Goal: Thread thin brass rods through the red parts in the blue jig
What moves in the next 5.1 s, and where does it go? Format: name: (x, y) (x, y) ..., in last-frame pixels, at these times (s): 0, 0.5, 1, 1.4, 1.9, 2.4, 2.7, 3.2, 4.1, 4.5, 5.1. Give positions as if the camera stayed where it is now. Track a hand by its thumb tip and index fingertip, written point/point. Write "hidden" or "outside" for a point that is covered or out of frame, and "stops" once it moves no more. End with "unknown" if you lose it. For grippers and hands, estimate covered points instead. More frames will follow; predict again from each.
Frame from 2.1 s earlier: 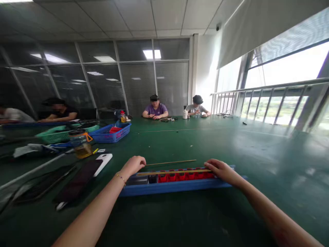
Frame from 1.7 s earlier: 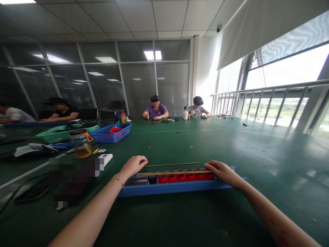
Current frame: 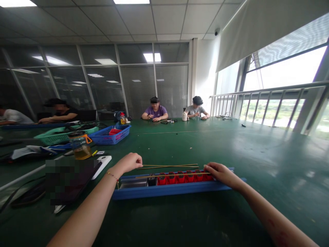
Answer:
thin brass rod: (169, 167) (169, 167) (169, 167) (169, 167) (169, 167) (169, 167) (169, 167) (170, 167) (179, 153) (188, 159) (188, 159)
thin brass rod: (169, 165) (171, 167) (171, 168) (171, 168) (171, 168) (171, 168) (171, 168) (172, 168) (181, 154) (188, 159) (188, 159)
thin brass rod: (173, 175) (173, 175) (176, 175) (176, 173) (165, 158) (171, 170) (171, 170) (172, 169) (181, 155) (188, 160) (188, 160)
left hand: (143, 166)/(142, 168) (146, 170)/(144, 170) (146, 180)/(146, 178) (147, 173)/(146, 175) (134, 159)/(132, 161) (146, 173)/(146, 170) (146, 171)/(148, 166) (142, 172)/(146, 172) (151, 162)/(153, 167) (158, 162)/(160, 168) (156, 162)/(159, 165)
right hand: (206, 167)/(207, 174) (206, 167)/(206, 174) (206, 168)/(206, 173) (206, 168)/(207, 174) (206, 168)/(207, 174) (206, 168)/(207, 174) (206, 168)/(207, 174) (206, 168)/(207, 174) (209, 162)/(206, 158) (221, 152)/(212, 153) (221, 153)/(214, 154)

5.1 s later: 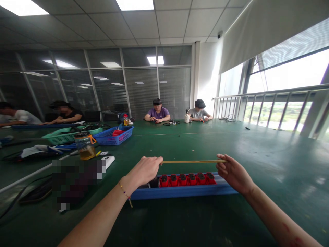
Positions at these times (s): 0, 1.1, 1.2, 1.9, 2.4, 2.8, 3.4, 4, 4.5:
thin brass rod: (191, 161) (185, 169) (184, 170) (180, 174) (180, 174) (180, 175) (178, 165) (172, 167) (172, 168)
thin brass rod: (191, 161) (185, 170) (184, 171) (180, 175) (179, 175) (176, 176) stops
thin brass rod: (191, 162) (185, 171) (184, 172) (180, 177) (178, 177) stops
left hand: (159, 163)/(162, 166) (160, 169)/(156, 174) (158, 170)/(154, 175) (154, 177)/(149, 180) (151, 174)/(146, 178) (149, 175)/(147, 177) (148, 157)/(147, 158) (148, 169)/(148, 168) (151, 167)/(150, 169)
right hand: (224, 156)/(217, 156) (212, 164)/(218, 172) (212, 166)/(217, 175) (210, 170)/(216, 180) stops

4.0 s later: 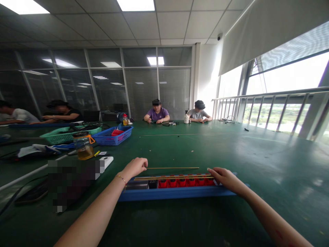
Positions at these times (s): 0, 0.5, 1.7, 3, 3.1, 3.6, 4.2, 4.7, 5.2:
thin brass rod: (171, 168) (170, 169) (170, 169) (170, 169) (170, 169) (170, 169) (171, 169) (170, 170) (179, 162)
thin brass rod: (174, 177) (174, 177) (173, 158) (172, 170) (172, 170) (172, 170) (172, 170) (170, 171) (179, 162)
thin brass rod: (174, 179) (174, 179) (174, 179) (178, 179) (179, 178) (178, 168) (172, 171) (170, 172) (179, 163)
left hand: (147, 169)/(147, 169) (150, 168)/(149, 170) (144, 160)/(143, 162) (150, 183)/(147, 181) (151, 180)/(149, 180) (150, 166)/(149, 168) (147, 173)/(148, 172) (145, 174)/(148, 173) (156, 163)/(156, 165)
right hand: (209, 169)/(216, 180) (209, 169)/(215, 181) (209, 170)/(214, 180) (208, 172)/(215, 183) (208, 172)/(215, 183) (213, 163)/(213, 165) (194, 169)/(189, 163) (192, 171)/(189, 169) (202, 162)/(201, 163)

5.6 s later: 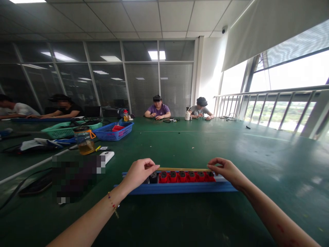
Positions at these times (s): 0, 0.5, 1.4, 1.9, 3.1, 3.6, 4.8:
thin brass rod: (184, 169) (181, 170) (180, 172) (178, 171) (172, 165) stops
thin brass rod: (184, 169) (181, 171) (181, 172) (175, 172) (175, 172) (175, 172) (175, 159)
thin brass rod: (184, 170) (181, 173) (181, 174) (175, 174) stops
left hand: (159, 167)/(156, 170) (157, 169)/(154, 173) (158, 170)/(156, 173) (151, 170)/(149, 173) (148, 166)/(146, 166) (148, 166)/(147, 167) (144, 155)/(142, 156)

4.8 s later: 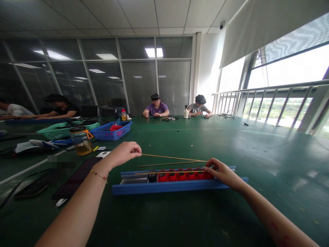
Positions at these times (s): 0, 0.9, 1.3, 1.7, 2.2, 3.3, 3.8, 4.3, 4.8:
thin brass rod: (169, 164) (169, 164) (169, 164) (169, 164) (169, 164) (170, 164) (178, 156) (181, 160) (184, 164)
thin brass rod: (174, 158) (172, 163) (171, 164) (171, 164) (171, 164) (171, 165) (178, 157) (181, 163) (183, 166)
thin brass rod: (172, 172) (172, 172) (172, 172) (177, 169) (172, 164) (170, 166) (178, 158) (181, 164) (184, 167)
left hand: (142, 154)/(140, 155) (147, 166)/(146, 167) (150, 163)/(148, 165) (148, 169)/(147, 170) (146, 164)/(145, 165) (145, 168)/(148, 168) (155, 157)/(155, 161) (151, 162)/(152, 163) (156, 163)/(157, 164)
right hand: (206, 168)/(207, 167) (206, 167)/(205, 169) (206, 167)/(205, 169) (207, 163)/(204, 163) (209, 159)/(207, 157) (195, 164)/(191, 163) (205, 156)/(201, 155) (213, 160)/(208, 155) (213, 154)/(212, 163)

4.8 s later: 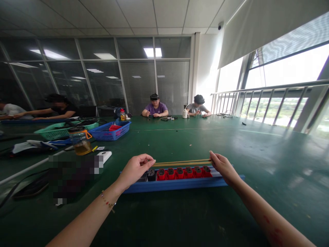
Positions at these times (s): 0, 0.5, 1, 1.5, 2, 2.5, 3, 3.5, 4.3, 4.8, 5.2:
thin brass rod: (182, 162) (179, 166) (178, 168) (176, 168) (172, 160) (172, 159) (171, 162) stops
thin brass rod: (182, 164) (179, 167) (178, 170) (176, 170) (172, 171) (172, 171) (172, 171) (173, 171) (162, 157) (172, 162) (171, 163)
thin brass rod: (182, 165) (179, 169) (178, 172) (176, 172) (171, 172) stops
left hand: (155, 161)/(156, 163) (154, 165)/(153, 166) (154, 169)/(152, 170) (149, 169)/(146, 174) (141, 156)/(143, 154) (147, 156)/(147, 158) (148, 161)/(148, 163) (147, 170)/(146, 172) (137, 154)/(135, 156) (150, 164)/(148, 165) (149, 167)/(147, 168)
right hand: (210, 152)/(210, 161) (203, 160)/(207, 165) (202, 164)/(205, 169) stops

